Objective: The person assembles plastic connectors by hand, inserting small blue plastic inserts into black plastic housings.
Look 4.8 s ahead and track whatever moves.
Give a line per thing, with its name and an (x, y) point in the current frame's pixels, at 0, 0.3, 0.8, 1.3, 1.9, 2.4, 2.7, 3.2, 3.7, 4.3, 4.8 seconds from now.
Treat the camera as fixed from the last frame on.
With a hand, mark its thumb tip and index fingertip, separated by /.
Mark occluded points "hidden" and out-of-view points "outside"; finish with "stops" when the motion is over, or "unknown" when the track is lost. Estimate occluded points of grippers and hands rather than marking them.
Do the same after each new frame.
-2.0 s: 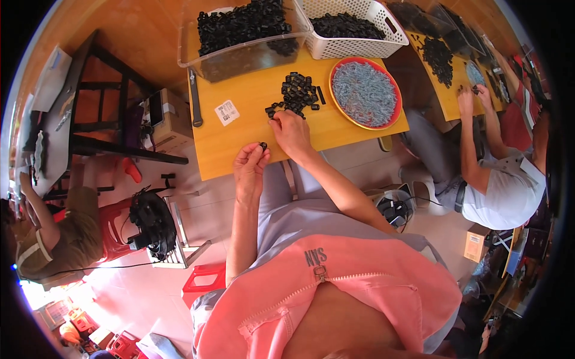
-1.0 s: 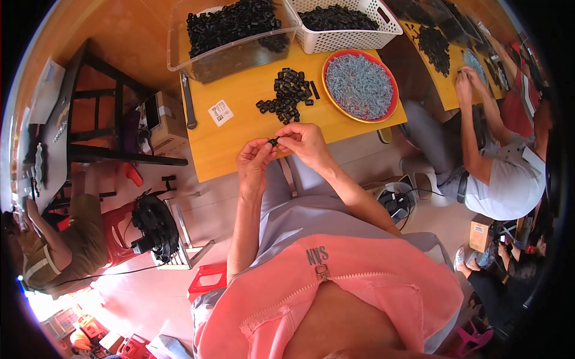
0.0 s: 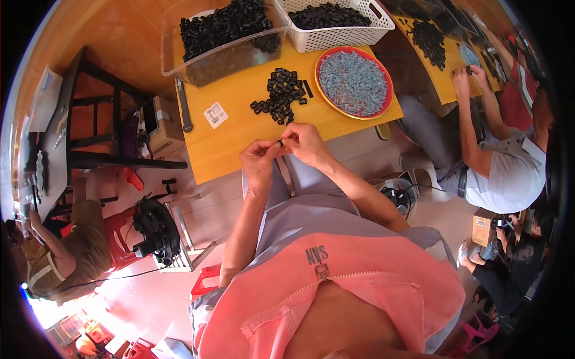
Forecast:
black plastic housing: (279, 143) (281, 137) hidden hidden (318, 18) hidden hidden hidden hidden hidden hidden
black plastic housing: hidden hidden (255, 105) (255, 105) (255, 105) (255, 105) (253, 104) (252, 113) (252, 122) (255, 126) (271, 135)
small blue plastic insert: hidden hidden hidden hidden hidden hidden hidden (349, 89) (351, 91) (334, 98) (277, 133)
left hand: (277, 144)/(276, 142) (276, 139)/(275, 138) (276, 139)/(275, 138) (273, 138)/(271, 137) (264, 135)/(267, 135) (251, 113)/(247, 110) (254, 105)/(248, 102) (245, 111)/(246, 108) (249, 125)/(249, 121) (255, 130)/(253, 123) (265, 137)/(266, 130)
right hand: (284, 141)/(284, 141) (287, 139)/(284, 134) (281, 143)/(279, 130) (277, 144)/(275, 131) (316, 25)/(315, 14) (346, 91)/(346, 86) (347, 99)/(346, 95) (350, 93)/(350, 92) (354, 91)/(351, 88) (334, 94)/(332, 92) (281, 134)/(280, 131)

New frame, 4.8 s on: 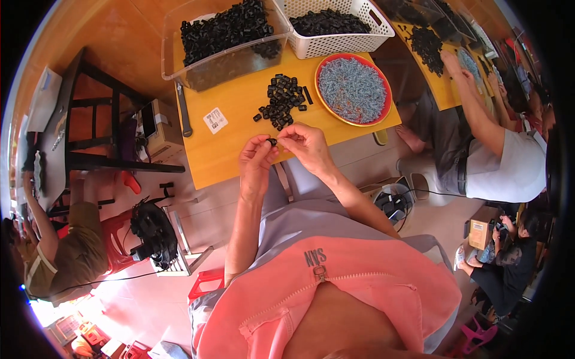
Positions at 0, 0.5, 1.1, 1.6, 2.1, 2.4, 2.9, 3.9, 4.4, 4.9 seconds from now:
black plastic housing: (272, 142) (273, 146) (269, 147) (265, 147) (271, 145) (277, 145) (283, 149) (289, 145) stops
small black plastic cap: hidden hidden (280, 128) (281, 130) (279, 142) (280, 144) (285, 147) hidden hidden hidden
right hand: (281, 140)/(280, 138) (283, 146)/(284, 143) (284, 132)/(284, 126) (286, 133)/(285, 128) (282, 142)/(280, 139) (283, 142)/(281, 140) (288, 144)/(287, 145) (291, 146)/(290, 142) (288, 151)/(289, 137) (292, 145)/(291, 134)

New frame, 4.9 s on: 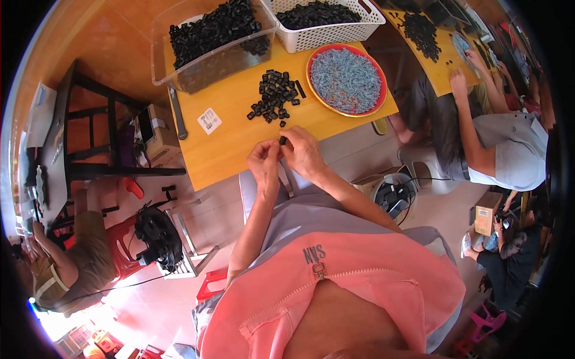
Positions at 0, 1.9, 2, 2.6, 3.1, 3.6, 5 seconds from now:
black plastic housing: hidden (259, 134) (260, 134) (259, 133) (276, 136) (274, 137) (266, 140)
small blue plastic insert: hidden hidden hidden (346, 78) (293, 127) (282, 133) hidden
left hand: (275, 142)/(277, 141) (262, 135)/(258, 130) (262, 136)/(259, 131) (261, 135)/(258, 130) (279, 141)/(275, 130) (269, 139)/(267, 131) (261, 143)/(261, 138)
right hand: (286, 141)/(285, 130) (339, 93)/(340, 89) (338, 95)/(337, 90) (347, 82)/(346, 78) (298, 121)/(296, 112) (287, 130)/(285, 122) (283, 123)/(286, 121)

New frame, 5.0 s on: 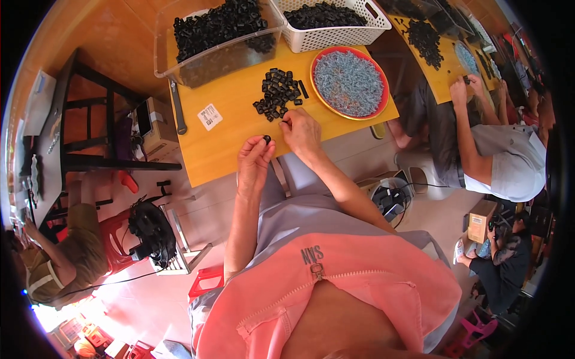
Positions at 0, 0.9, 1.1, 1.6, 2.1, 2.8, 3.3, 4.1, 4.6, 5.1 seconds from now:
black plastic housing: (267, 138) (277, 140) (279, 141) (283, 142) (285, 141) (286, 136) (285, 137) hidden hidden hidden
small black plastic cap: (285, 121) (282, 137) (284, 137) (286, 140) hidden hidden hidden hidden hidden hidden
left hand: (261, 141)/(261, 136) (272, 143)/(271, 137) (274, 144)/(273, 138) (279, 145)/(277, 141) (282, 142)/(280, 137) (282, 138)/(279, 136) (278, 135)/(281, 133) (278, 136)/(280, 135) (255, 112)/(249, 107) (258, 112)/(253, 106)
right hand: (284, 122)/(287, 120) (287, 137)/(284, 133) (287, 138)/(285, 133) (289, 139)/(288, 138) (289, 139)/(290, 138) (287, 142)/(289, 130) (289, 139)/(289, 129) (337, 45)/(337, 39) (341, 101)/(342, 96) (347, 91)/(348, 84)

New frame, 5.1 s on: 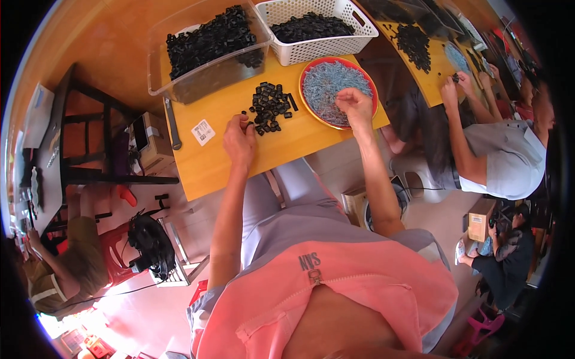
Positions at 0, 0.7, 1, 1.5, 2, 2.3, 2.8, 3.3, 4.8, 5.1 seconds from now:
black plastic housing: (251, 123) (264, 146) (263, 148) (266, 150) (252, 149) (253, 149) (260, 150) (264, 151) (268, 148) (267, 146)
small blue plastic insert: (338, 100) (271, 140) (270, 144) (268, 148) hidden hidden hidden hidden hidden hidden
small black plastic cap: hidden hidden hidden hidden (261, 132) (265, 136) (263, 147) (267, 149) hidden hidden
left hand: (250, 126)/(245, 120) (264, 149)/(263, 139) (258, 148)/(258, 142) (263, 152)/(263, 146) (246, 153)/(246, 147) (247, 152)/(247, 147) (254, 153)/(253, 148) (261, 155)/(259, 150) (263, 149)/(262, 147) (265, 149)/(264, 146)
right hand: (336, 102)/(337, 95) (273, 141)/(273, 136) (274, 144)/(275, 138) (270, 151)/(272, 145) (265, 136)/(264, 130) (269, 136)/(268, 131) (266, 146)/(263, 144) (270, 150)/(269, 146) (270, 152)/(269, 141) (273, 151)/(270, 140)

